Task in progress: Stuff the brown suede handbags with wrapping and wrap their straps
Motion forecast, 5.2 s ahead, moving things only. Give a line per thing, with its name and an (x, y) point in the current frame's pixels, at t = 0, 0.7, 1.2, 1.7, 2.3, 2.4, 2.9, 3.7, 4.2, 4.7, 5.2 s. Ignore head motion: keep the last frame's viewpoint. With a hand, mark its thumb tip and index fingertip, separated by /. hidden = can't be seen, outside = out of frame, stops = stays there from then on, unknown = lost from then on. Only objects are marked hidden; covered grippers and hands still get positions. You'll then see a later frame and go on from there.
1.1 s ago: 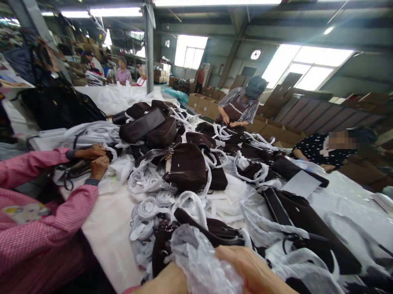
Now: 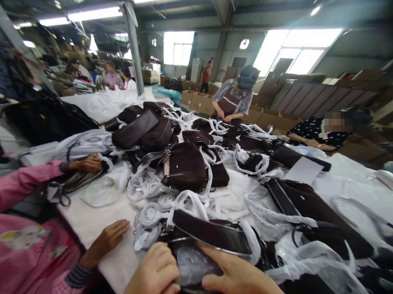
dark brown suede handbag: (206, 257) (209, 262) (212, 260) (230, 267) (216, 251) (217, 251) (220, 257) (212, 250) (218, 253) (205, 257) (215, 266)
crumpled clear plastic stuffing: (195, 265) (212, 262) (212, 262) (212, 262) hidden hidden hidden hidden hidden hidden hidden
left hand: (172, 280)/(175, 282) (153, 239)/(156, 226) (195, 229)/(208, 221) (233, 245)/(230, 248) (222, 219)/(227, 223) (236, 244)/(238, 251) (266, 252)/(249, 242) (256, 252)/(242, 257) (212, 250)/(206, 257) unknown
right hand: (208, 290)/(192, 246) (258, 201)/(255, 198) (250, 216)/(248, 226) (236, 219)/(243, 240) (257, 225)/(248, 225) (259, 224)/(253, 235) (246, 286)/(251, 292) (254, 228)/(252, 226) (265, 218)/(264, 223) (257, 219)/(258, 224) (222, 244)/(218, 235)

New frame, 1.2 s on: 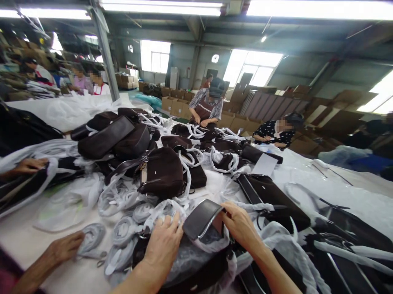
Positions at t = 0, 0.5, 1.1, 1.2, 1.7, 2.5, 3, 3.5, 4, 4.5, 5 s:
dark brown suede handbag: (187, 260) (197, 260) (191, 250) (192, 250) (191, 253) (187, 249) (194, 252) (185, 260) (189, 264) (189, 267) (190, 269)
coiled white-wrapped strap: hidden hidden hidden hidden hidden hidden (177, 221) (177, 221) (177, 221) (177, 221) (170, 233)
left hand: (172, 233)/(185, 222) (200, 238)/(196, 241) (195, 217)/(200, 221) (207, 238)/(209, 245) (229, 239)/(219, 234) (221, 241)/(212, 249) (183, 248)/(180, 257) unknown
right hand: (218, 210)/(218, 219) (204, 214)/(211, 232) (227, 217)/(221, 220) (228, 216)/(225, 228) (214, 275)/(218, 278) (225, 221)/(225, 220) (235, 211)/(236, 215) (229, 213)/(231, 217) (197, 242)/(193, 234) (189, 240)/(195, 245) (169, 241)/(178, 221)

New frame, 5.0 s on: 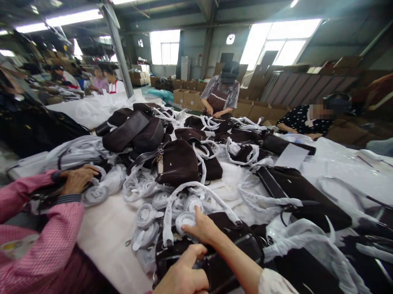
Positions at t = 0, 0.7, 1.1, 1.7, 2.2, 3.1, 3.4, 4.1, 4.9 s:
coiled white-wrapped strap: (187, 220) (207, 189) (166, 215) (193, 208) (193, 208) (194, 207) (225, 252) (209, 232) hidden
left hand: outside (208, 293)/(215, 288) unknown
right hand: (186, 228)/(194, 210) (203, 192)/(206, 187) (175, 222)/(175, 212) (205, 264)/(210, 264) (212, 252)/(211, 254) (222, 252)/(212, 232) (223, 243)/(211, 221) (224, 261)/(225, 258) (216, 280)/(227, 279)

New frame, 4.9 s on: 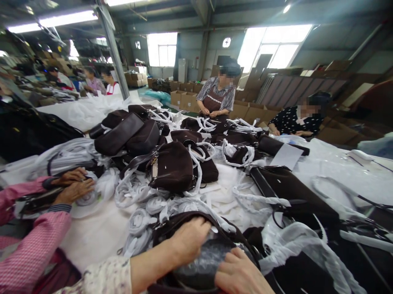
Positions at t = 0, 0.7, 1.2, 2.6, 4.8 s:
dark brown suede handbag: (200, 257) (197, 257) (196, 256) (199, 251) (198, 240)
left hand: (200, 249)/(214, 251) (184, 251)/(191, 241) outside/(227, 280) (118, 233)/(114, 248) (198, 187)/(192, 192)
right hand: (209, 290)/(220, 289) (243, 255)/(241, 229) (250, 255)/(240, 231) (250, 231)/(244, 228) unknown

